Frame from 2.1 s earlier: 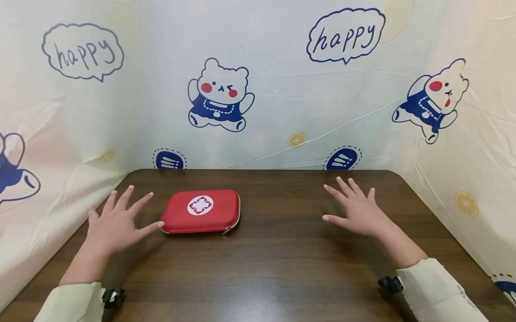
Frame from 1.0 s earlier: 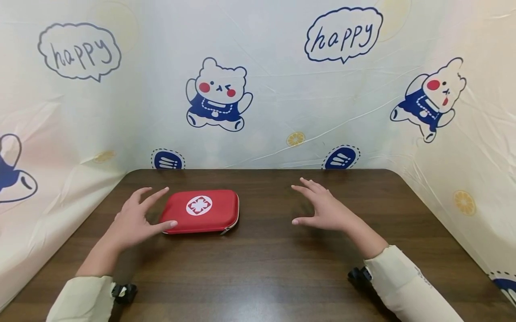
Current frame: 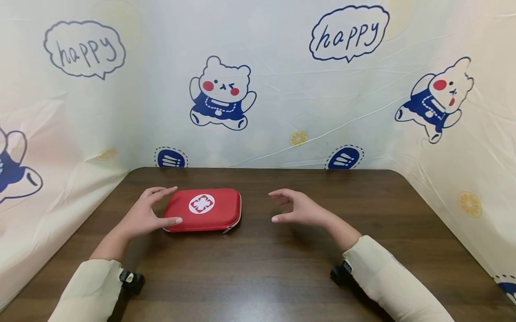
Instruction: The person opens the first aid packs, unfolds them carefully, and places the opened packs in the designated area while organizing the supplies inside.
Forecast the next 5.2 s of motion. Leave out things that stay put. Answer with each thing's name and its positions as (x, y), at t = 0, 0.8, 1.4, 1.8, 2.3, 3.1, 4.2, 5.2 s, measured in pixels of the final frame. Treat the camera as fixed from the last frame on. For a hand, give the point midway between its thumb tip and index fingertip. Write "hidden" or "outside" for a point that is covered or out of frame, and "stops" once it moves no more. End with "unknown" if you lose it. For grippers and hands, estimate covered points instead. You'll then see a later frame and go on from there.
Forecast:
left hand: (170, 204) (175, 208) (181, 202) stops
right hand: (263, 208) (244, 217) (238, 224) (229, 225) (232, 224) (238, 220) (248, 207) (250, 200)

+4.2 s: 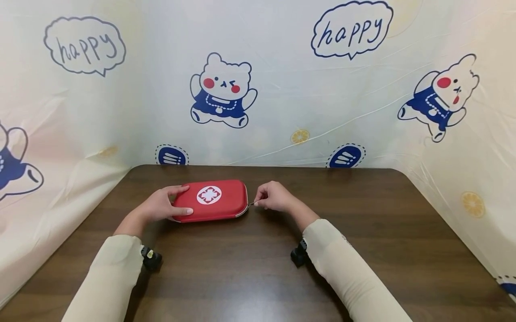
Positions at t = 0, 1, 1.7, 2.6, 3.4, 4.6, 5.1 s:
red zippered first aid case: (210, 201) (211, 206) (211, 205) (213, 203) (215, 203) (219, 209) (218, 210)
left hand: (181, 198) (183, 200) (179, 197) (183, 194) (197, 198) (202, 204) (202, 204)
right hand: (248, 206) (251, 198) (250, 203) (243, 214) (240, 220) (244, 209) (245, 208)

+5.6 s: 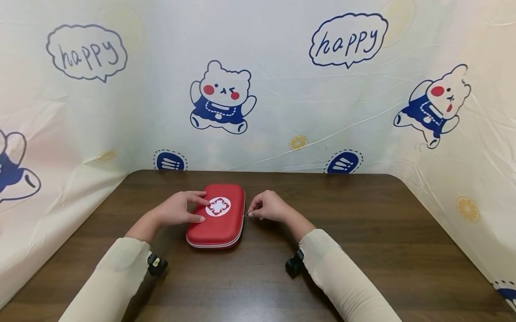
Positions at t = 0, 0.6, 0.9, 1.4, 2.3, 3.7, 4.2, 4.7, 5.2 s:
red zippered first aid case: (217, 215) (214, 214) (215, 214) (214, 214) (216, 213) (226, 213) (229, 214) (233, 216) (239, 218)
left hand: (200, 212) (215, 210) (217, 212) (217, 214) (206, 217) (208, 217) (210, 218) (213, 220) (219, 222)
right hand: (242, 216) (236, 220) (235, 221) (239, 218) (250, 214) (264, 221) (268, 221) (272, 217) (278, 212)

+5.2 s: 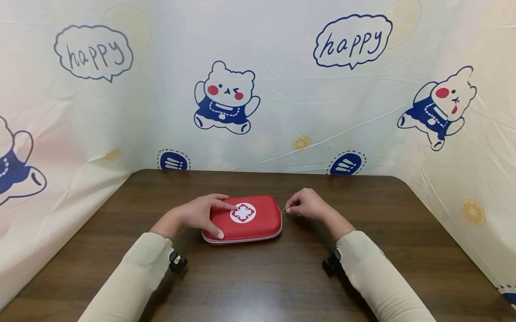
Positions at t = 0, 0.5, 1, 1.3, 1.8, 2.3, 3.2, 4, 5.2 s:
left hand: (222, 222) (224, 223) (220, 220) (221, 220) (220, 220) (220, 220) (209, 220) (209, 219) (211, 199)
right hand: (280, 213) (281, 209) (282, 207) (280, 204) (274, 204) (272, 204) (277, 214) (273, 216) (279, 197)

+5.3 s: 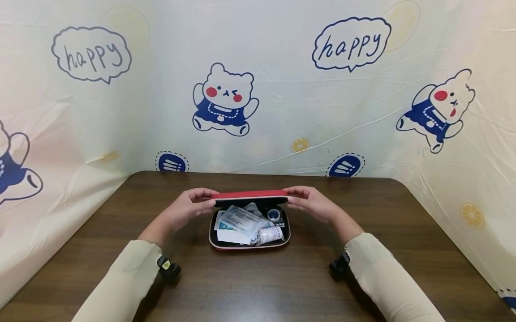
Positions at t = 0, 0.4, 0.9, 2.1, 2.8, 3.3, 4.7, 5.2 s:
left hand: (209, 198) (208, 189) (209, 186) (212, 198) (223, 210) (230, 221) (226, 209) (227, 203)
right hand: (277, 196) (276, 186) (277, 181) (279, 185) (276, 193) stops

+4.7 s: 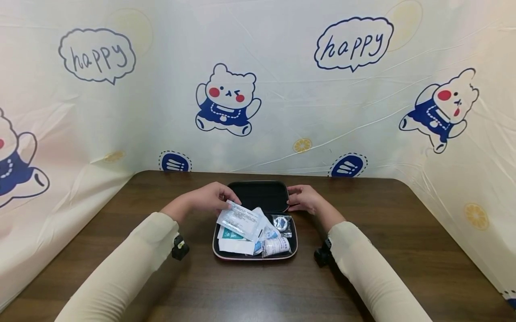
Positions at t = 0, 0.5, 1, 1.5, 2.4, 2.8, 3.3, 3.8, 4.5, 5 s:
white printed sachet: (239, 219) (241, 216) (242, 212) (235, 193) (238, 175) stops
left hand: (228, 208) (229, 203) (228, 196) (217, 180) (220, 163) (218, 160) (219, 162) stops

